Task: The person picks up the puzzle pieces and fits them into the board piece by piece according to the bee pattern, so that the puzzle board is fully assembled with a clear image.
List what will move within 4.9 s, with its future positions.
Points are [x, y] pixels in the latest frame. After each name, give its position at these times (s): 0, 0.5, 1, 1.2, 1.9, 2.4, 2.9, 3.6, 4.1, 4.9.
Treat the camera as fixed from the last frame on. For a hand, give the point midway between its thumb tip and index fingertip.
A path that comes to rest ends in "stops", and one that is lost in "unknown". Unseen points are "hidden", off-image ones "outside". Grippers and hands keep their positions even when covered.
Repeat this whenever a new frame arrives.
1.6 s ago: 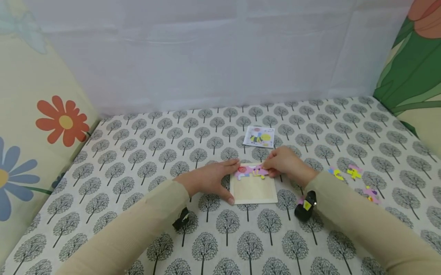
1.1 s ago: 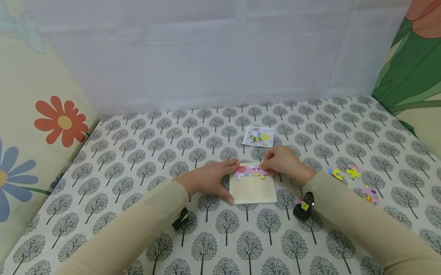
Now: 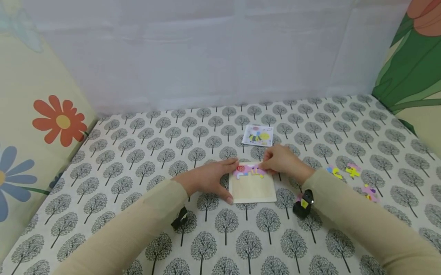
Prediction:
pink puzzle piece with black bee tail: hidden hidden [300, 168] [300, 168] [300, 168] [299, 167] [299, 167] [300, 166] [300, 167] [291, 165]
right hand: [247, 166] [250, 157] [262, 152] [266, 154] [279, 162] [283, 165] [284, 167] [285, 165] [285, 163] [277, 162]

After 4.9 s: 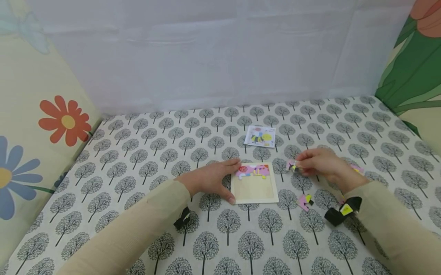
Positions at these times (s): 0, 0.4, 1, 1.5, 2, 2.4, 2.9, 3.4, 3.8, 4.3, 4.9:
pink puzzle piece with black bee tail: [293, 166] [283, 166] [261, 171] [245, 174] [240, 177] stops
right hand: [279, 163] [270, 163] [250, 167] [235, 171] [229, 174] [228, 176] stops

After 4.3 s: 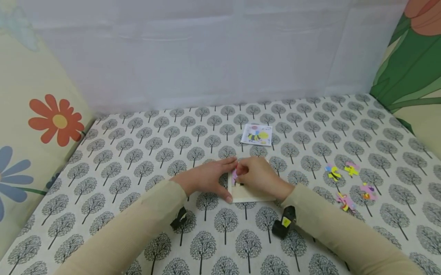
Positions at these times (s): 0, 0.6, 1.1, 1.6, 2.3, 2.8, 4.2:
right hand: [222, 178] [223, 177] [226, 173] [234, 170] [251, 168] [265, 168] [306, 165]

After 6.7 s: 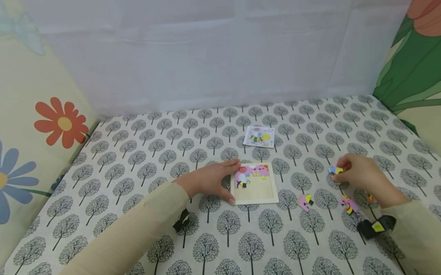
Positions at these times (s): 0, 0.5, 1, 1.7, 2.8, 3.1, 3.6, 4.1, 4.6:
blue, yellow and black striped puzzle piece: [336, 173] [336, 174] [325, 172] [309, 174] [286, 174] [278, 174] [264, 175] [253, 178] [252, 180]
right hand: [319, 171] [319, 166] [311, 164] [295, 167] [273, 168] [264, 169] [252, 170] [244, 173] [241, 174]

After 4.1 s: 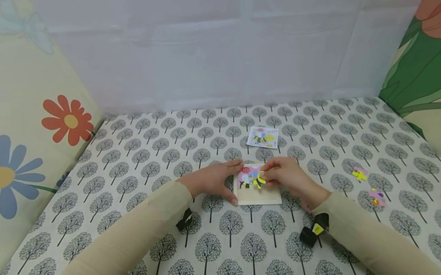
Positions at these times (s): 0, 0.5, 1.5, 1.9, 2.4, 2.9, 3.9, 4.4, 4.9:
right hand: [247, 173] [244, 175] [242, 178] [242, 179] [242, 178] [242, 178] [244, 173] [260, 169] [283, 167]

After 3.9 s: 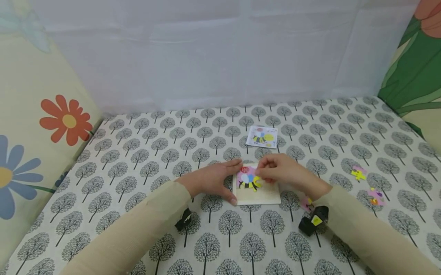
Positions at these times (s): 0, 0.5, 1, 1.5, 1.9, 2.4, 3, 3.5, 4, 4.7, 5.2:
right hand: [243, 173] [259, 169] [282, 166] [300, 163] [320, 159] [333, 157] [334, 169] [334, 170] [336, 170] [334, 167] [334, 160]

